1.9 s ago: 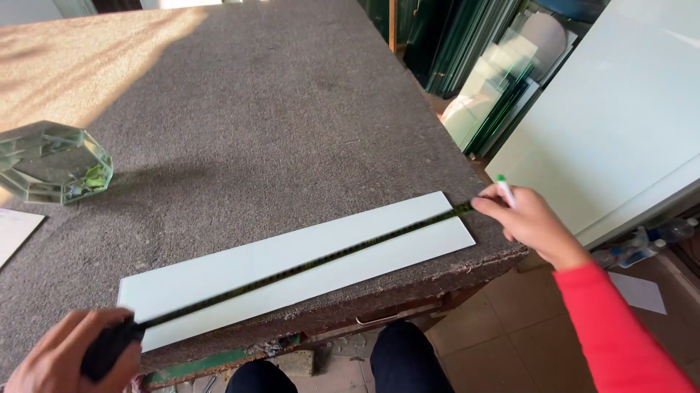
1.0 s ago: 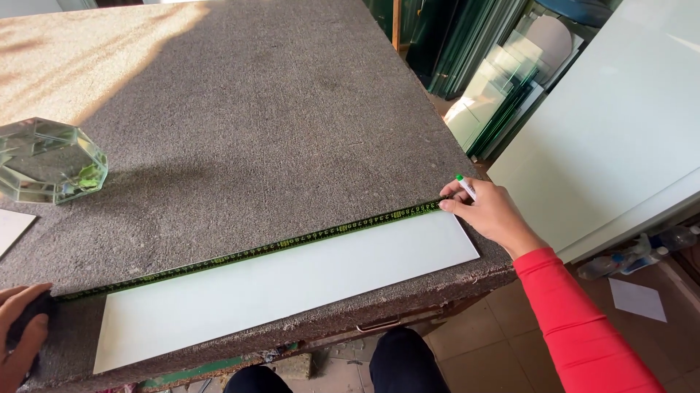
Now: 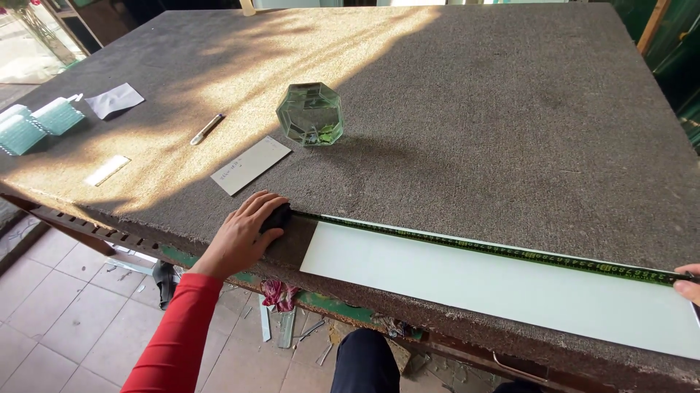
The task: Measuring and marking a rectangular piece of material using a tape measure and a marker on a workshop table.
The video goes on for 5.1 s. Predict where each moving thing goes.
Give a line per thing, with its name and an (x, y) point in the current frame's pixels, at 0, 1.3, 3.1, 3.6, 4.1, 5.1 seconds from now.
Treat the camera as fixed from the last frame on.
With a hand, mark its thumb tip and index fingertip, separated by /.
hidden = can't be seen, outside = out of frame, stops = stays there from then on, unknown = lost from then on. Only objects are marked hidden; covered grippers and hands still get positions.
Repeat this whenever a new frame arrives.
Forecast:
white marker with green band: hidden (565, 391) outside outside outside outside
right hand: (667, 278)/(672, 266) outside outside (671, 265)/(683, 269) (652, 263)/(678, 274) (656, 264)/(688, 283)

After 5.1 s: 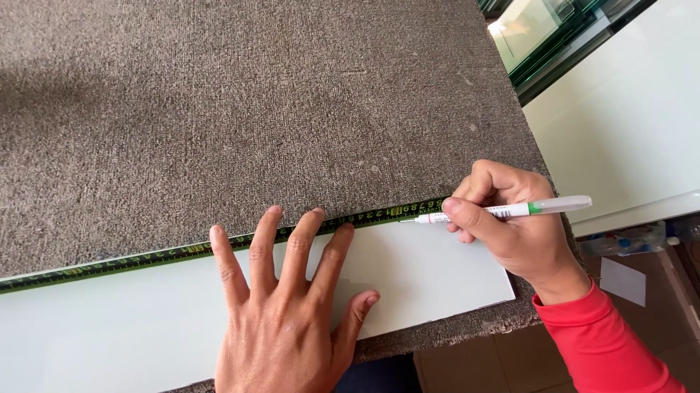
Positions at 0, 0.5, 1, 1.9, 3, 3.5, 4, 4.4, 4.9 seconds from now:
white marker with green band: (501, 212) (499, 212) (500, 213) (505, 201) (396, 232) (395, 234) (395, 233) (394, 233) (403, 225)
left hand: (376, 292)/(346, 228) (375, 293)/(347, 229) (375, 292)/(347, 229) (231, 314)/(213, 260) (208, 303)/(200, 262) (209, 302)/(200, 261) (207, 302)/(201, 261) (207, 304)/(202, 261) (149, 325)/(144, 285)
right hand: (446, 204)/(479, 220) (446, 204)/(478, 221) (445, 205)/(477, 222) (460, 197)/(464, 204) (354, 228)/(379, 241) (354, 230)/(380, 244) (353, 229)/(377, 242) (353, 230)/(377, 243) (365, 218)/(382, 231)

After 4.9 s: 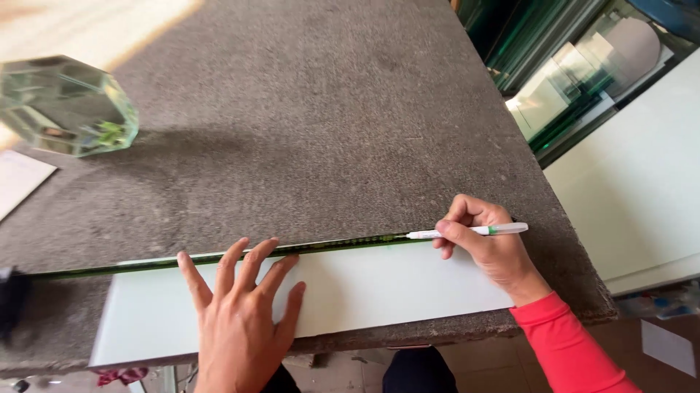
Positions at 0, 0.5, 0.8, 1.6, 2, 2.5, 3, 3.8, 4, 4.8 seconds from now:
white marker with green band: (465, 231) (388, 243) (384, 244) (386, 244) (385, 245) (388, 241) (332, 252) (310, 252) stops
left hand: (300, 286)/(295, 261) (260, 292)/(258, 258) (257, 287)/(257, 257) (256, 284)/(258, 255) (256, 284)/(259, 254) (253, 285)/(251, 253) (168, 263)/(169, 256) (160, 259)/(157, 265) stops
right hand: (438, 227)/(449, 236) (364, 244)/(370, 246) (362, 242)/(376, 249) (363, 243)/(378, 251) (363, 244)/(380, 251) (366, 238)/(378, 246) (307, 250)/(322, 258) (287, 253)/(301, 260) stops

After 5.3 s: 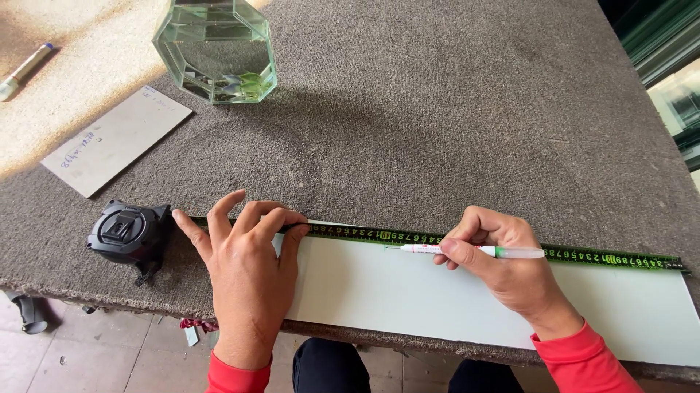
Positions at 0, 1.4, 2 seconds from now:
white marker with green band: (469, 251) (378, 236) (380, 236)
left hand: (302, 226)/(302, 232) (273, 221)/(286, 222) (273, 221)/(286, 222)
right hand: (444, 245)/(456, 257) (359, 233)/(360, 240) (359, 233)/(362, 241)

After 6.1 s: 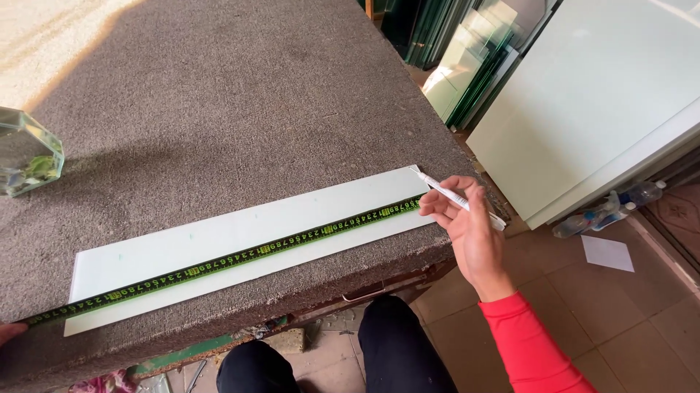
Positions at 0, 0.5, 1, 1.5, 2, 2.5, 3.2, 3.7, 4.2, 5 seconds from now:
black tape measure with green-numbered blade: hidden (232, 255) (264, 240) (256, 241) (264, 237) (271, 230) (273, 229) (273, 229) (270, 232) (180, 263)
white marker with green band: (459, 201) (459, 191) (449, 195) (448, 204) (442, 205) (437, 205) (437, 206) (437, 206) (439, 207) (384, 218)
right hand: (487, 187)/(448, 187) (446, 174)/(434, 197) (429, 185)/(426, 207) (426, 192)/(422, 217) (421, 201)/(435, 211) (416, 202)/(432, 212) (415, 203)/(433, 213) (415, 203)/(434, 213) (417, 203)/(436, 213) (368, 223)/(369, 226)

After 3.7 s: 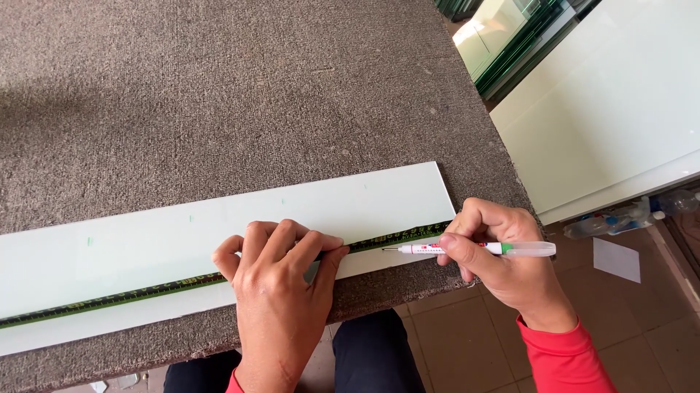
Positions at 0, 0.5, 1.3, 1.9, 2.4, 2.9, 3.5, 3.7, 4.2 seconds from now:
black tape measure with green-numbered blade: (202, 281) (198, 283) (15, 342) (20, 329) (22, 327) (21, 327) (17, 331) (102, 313) (69, 322)
white marker with green band: (475, 249) (478, 251) (392, 271) (383, 264) (383, 264) (383, 264) (389, 260) (385, 259) (271, 284)
left hand: (340, 240)/(333, 258) (341, 242)/(333, 256) (211, 275)/(211, 281) (207, 271)/(209, 280) (205, 271)/(210, 280) (206, 269)/(210, 279) (205, 277)/(206, 268) (115, 297)/(122, 289) (100, 301)/(95, 308)
right hand: (441, 238)/(469, 257) (445, 239)/(472, 258) (365, 278)/(367, 274) (359, 263)/(369, 271) (358, 264)/(372, 273) (358, 264)/(372, 273) (367, 254)/(371, 263) (361, 255)/(368, 267) (246, 288)/(253, 287)

